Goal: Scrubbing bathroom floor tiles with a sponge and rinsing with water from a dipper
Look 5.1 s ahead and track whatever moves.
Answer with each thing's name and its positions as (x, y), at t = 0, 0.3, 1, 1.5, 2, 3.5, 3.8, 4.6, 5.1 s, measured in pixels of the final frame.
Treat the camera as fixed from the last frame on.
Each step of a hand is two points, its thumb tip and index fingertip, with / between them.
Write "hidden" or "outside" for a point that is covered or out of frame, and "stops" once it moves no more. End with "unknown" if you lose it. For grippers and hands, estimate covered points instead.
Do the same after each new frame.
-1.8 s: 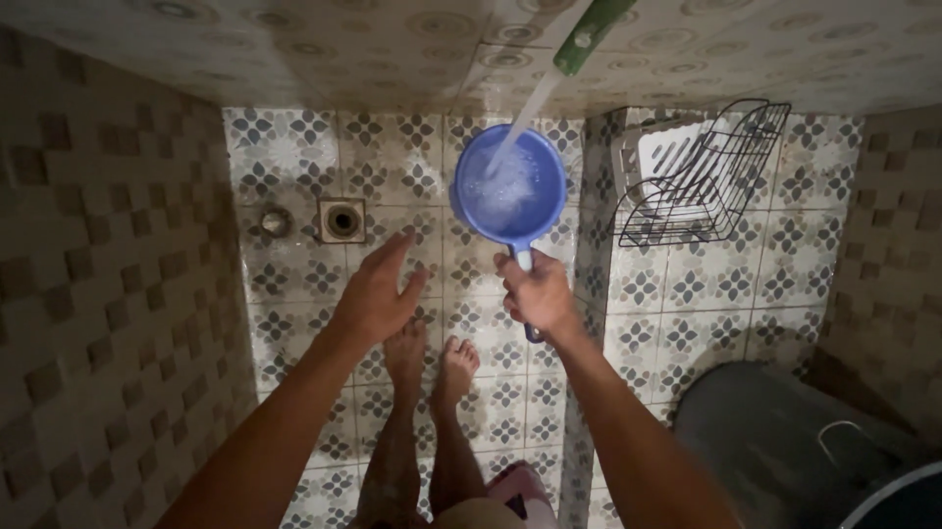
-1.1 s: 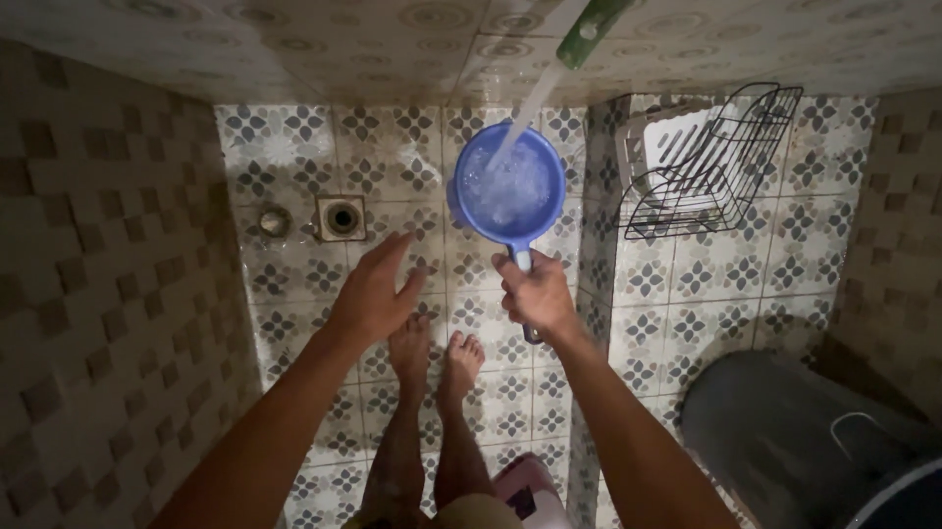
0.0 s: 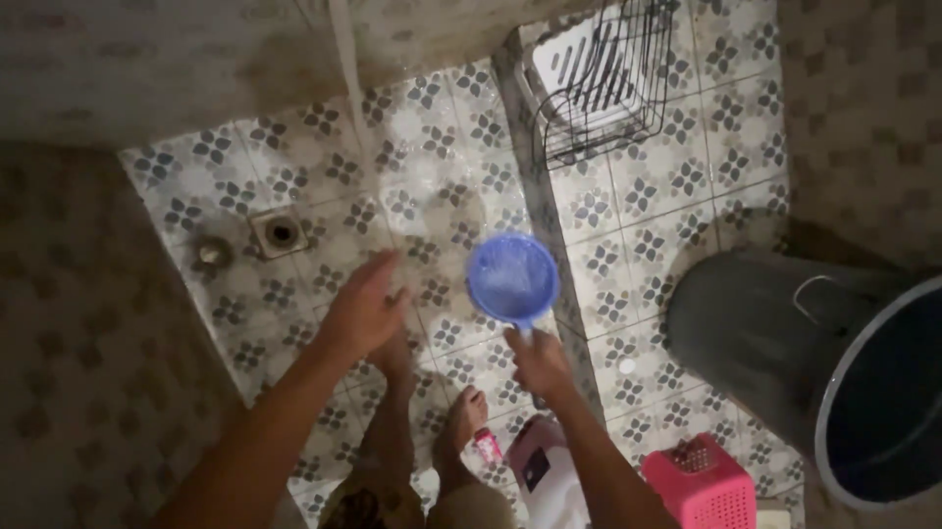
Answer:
blue plastic water dipper: (512, 284) (560, 386) (553, 281) (572, 234) (472, 144) (380, 102) stops
left hand: (406, 293)/(395, 253) (437, 335)/(422, 298) (436, 312)/(430, 276) (442, 303)/(434, 264) (366, 263)/(353, 224) (345, 267)/(315, 239) (359, 284)/(328, 258) (354, 291)/(319, 263) (346, 291)/(310, 263)
right hand: (509, 327)/(513, 349) (561, 403)/(557, 447) (541, 330)/(549, 322) (566, 307)/(571, 289) (512, 231)/(507, 199) (418, 162)/(433, 169) (425, 159)/(440, 168) (417, 160)/(434, 170) (418, 162)/(436, 175)

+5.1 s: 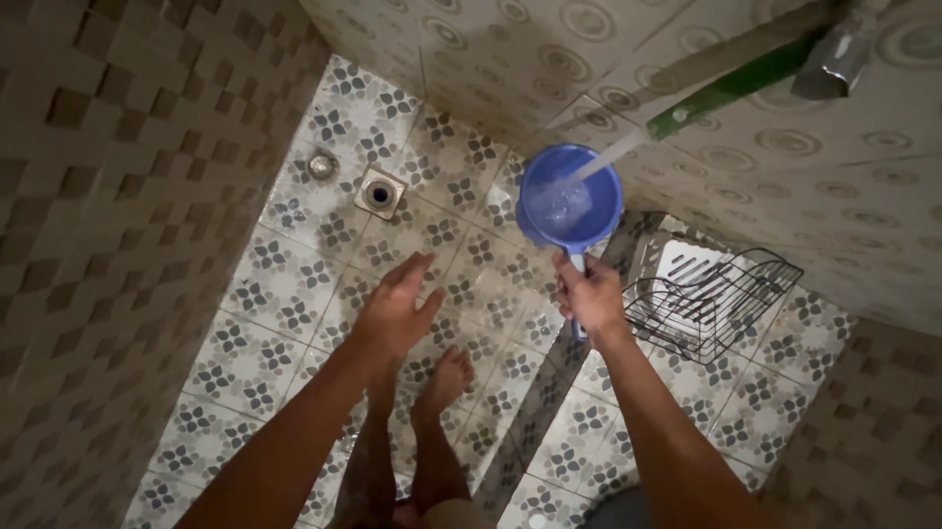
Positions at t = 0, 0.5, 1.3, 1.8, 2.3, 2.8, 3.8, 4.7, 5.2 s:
blue plastic water dipper: (570, 204) (563, 209) (559, 222) (559, 219) (500, 257) (276, 363) (196, 272) (525, 216) (555, 210)
left hand: (438, 299)/(430, 258) (432, 297)/(427, 258) (416, 302)/(406, 269) (433, 291)/(427, 254) (428, 301)/(421, 266) (280, 328)/(271, 296) (218, 301)/(216, 260) (388, 298)/(388, 259) (473, 300)/(472, 260)
right hand: (556, 256)/(559, 274) (549, 263)/(553, 279) (548, 267)/(551, 286) (546, 268)/(548, 287) (499, 312)/(522, 328) (276, 381)/(305, 409) (306, 279)/(306, 310) (517, 250)/(506, 263) (536, 253)/(531, 268)

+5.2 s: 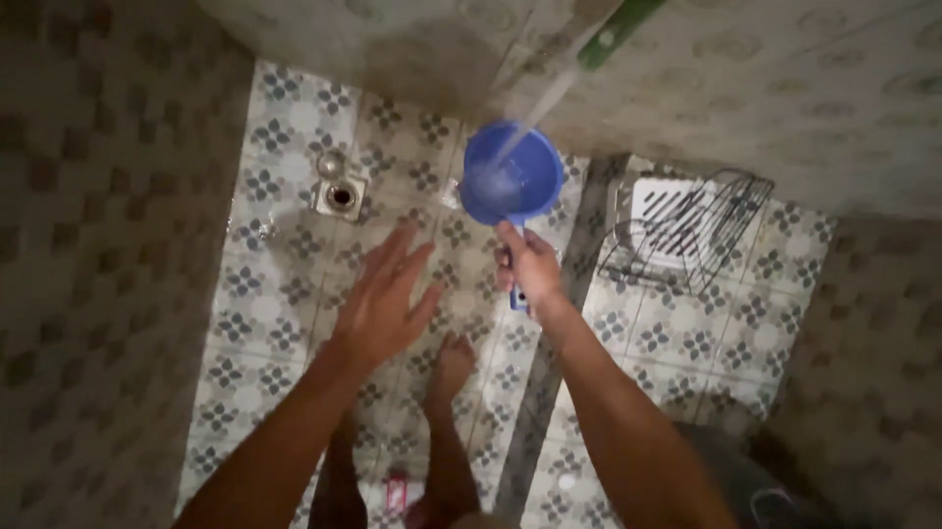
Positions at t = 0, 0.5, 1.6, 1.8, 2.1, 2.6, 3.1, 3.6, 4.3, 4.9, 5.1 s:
blue plastic water dipper: (512, 181) (509, 189) (507, 178) (511, 183) (513, 183) (516, 184) (525, 199) (528, 196) (535, 312) (495, 266) (483, 194)
left hand: (445, 289)/(435, 249) (468, 285)/(461, 248) (451, 276)/(444, 241) (460, 273)/(452, 237) (465, 273)/(460, 237) (472, 267)/(467, 231) (461, 276)/(456, 240) (448, 293)/(446, 255) (409, 324)/(407, 289) (287, 335)/(285, 294) (255, 323)/(251, 283)
right hand: (502, 229)/(501, 245) (504, 239)/(515, 254) (502, 239)/(504, 251) (504, 240)/(509, 255) (504, 241)/(512, 258) (508, 241)/(512, 258) (517, 259)/(520, 274) (522, 254)/(519, 268) (523, 351)/(517, 382) (483, 303)/(489, 304) (460, 239)/(466, 238)

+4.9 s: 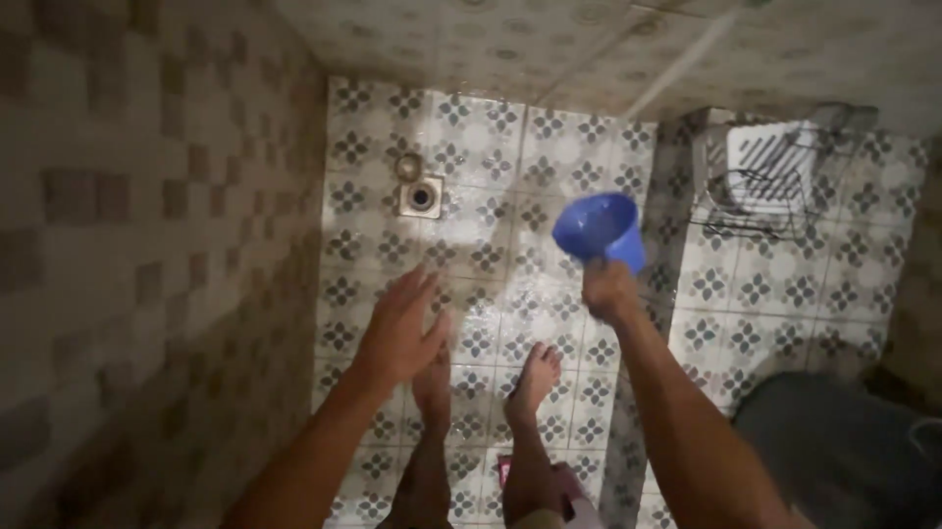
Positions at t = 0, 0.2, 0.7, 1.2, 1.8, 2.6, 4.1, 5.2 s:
blue plastic water dipper: (601, 234) (583, 162) (537, 142) (607, 147) (565, 82) (611, 149) (642, 138) (663, 137)
left hand: (451, 318)/(443, 280) (420, 311)/(407, 274) (419, 325)/(402, 287) (449, 323)/(432, 289) (503, 309)/(484, 277) (619, 199)/(599, 173) (590, 155)/(578, 134) (522, 233)/(493, 200)
right hand: (594, 271)/(598, 272) (565, 212)/(570, 210) (533, 200)/(549, 207) (603, 199)/(607, 222) (596, 136)/(606, 147) (629, 186)/(643, 205) (659, 186)/(671, 213) (663, 184)/(667, 214)

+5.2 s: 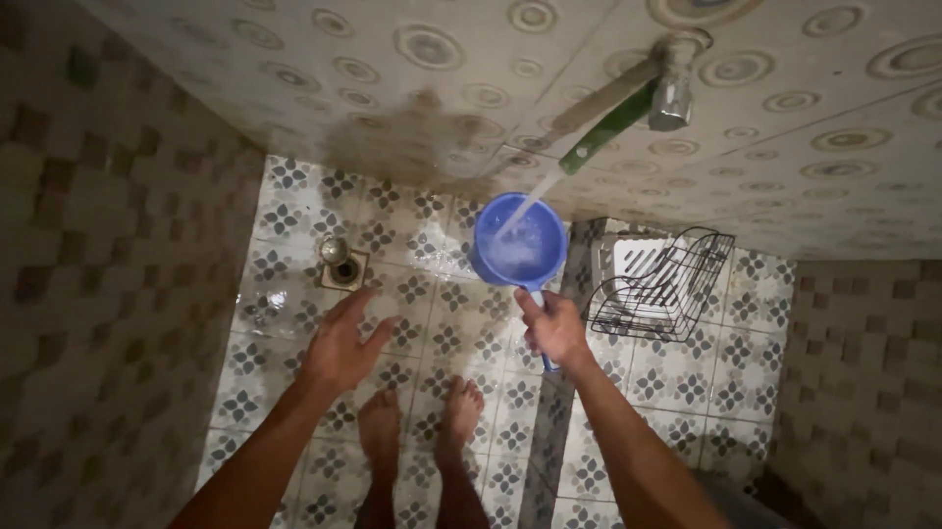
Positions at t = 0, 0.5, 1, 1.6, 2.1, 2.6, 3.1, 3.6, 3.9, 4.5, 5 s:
blue plastic water dipper: (520, 248) (515, 259) (390, 415) outside (186, 449) (245, 422) (419, 402) (483, 344) (499, 272) (507, 239) (503, 235)
left hand: (388, 323)/(367, 289) (374, 346)/(356, 312) (275, 497)/(255, 467) outside outside/(188, 504) (244, 514)/(234, 485) (273, 514)/(265, 489) (347, 461)/(336, 433) (410, 408)/(396, 380) (423, 366)/(420, 335) (405, 345)/(401, 317)
right hand: (517, 289)/(522, 316) (505, 305)/(514, 337) (408, 460)/(436, 472) outside (204, 411)/(227, 438) (296, 402)/(323, 437) (452, 415)/(437, 437) (495, 369)/(488, 382) (505, 311)/(504, 325) (506, 283)/(502, 302) (499, 297)/(500, 290)

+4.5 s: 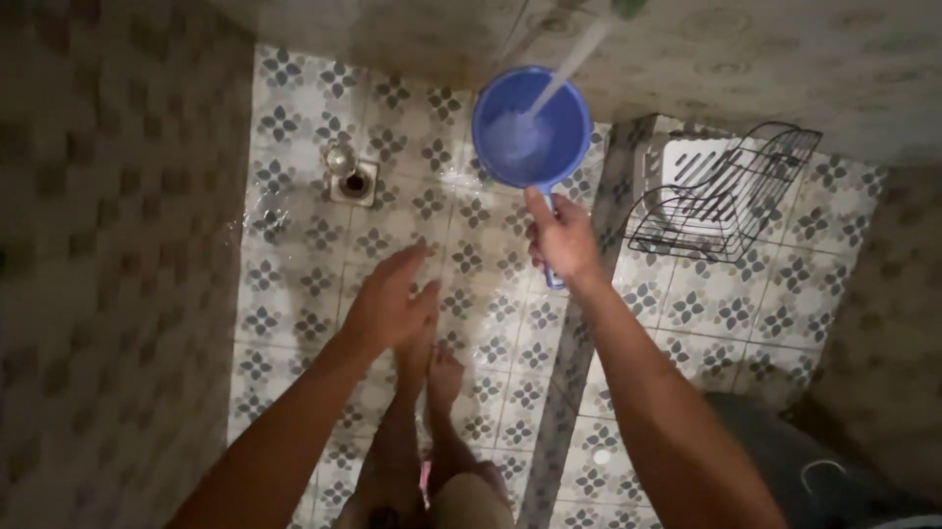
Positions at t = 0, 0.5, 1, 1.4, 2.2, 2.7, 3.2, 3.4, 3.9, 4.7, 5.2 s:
blue plastic water dipper: (531, 137) (526, 131) (536, 132) (540, 143) (545, 145) (543, 148) (537, 151) (538, 164) (542, 282) (530, 207) (590, 105)
left hand: (433, 287)/(430, 253) (412, 264)/(408, 233) (476, 240)/(471, 205) (464, 230)/(460, 201) (454, 286)/(448, 252) (446, 283)/(440, 249) (447, 281)/(441, 248) (450, 275)/(445, 244) (429, 293)/(423, 263) (459, 266)/(454, 235) (488, 180)/(483, 128)
right hand: (529, 192)/(524, 214) (520, 208)/(521, 200) (529, 208)/(525, 209) (534, 211)/(534, 220) (532, 217)/(527, 226) (527, 213)/(526, 229) (525, 217)/(525, 238) (533, 225)/(530, 253) (499, 315)/(500, 314) (526, 293)/(540, 261) (586, 241)/(609, 183)

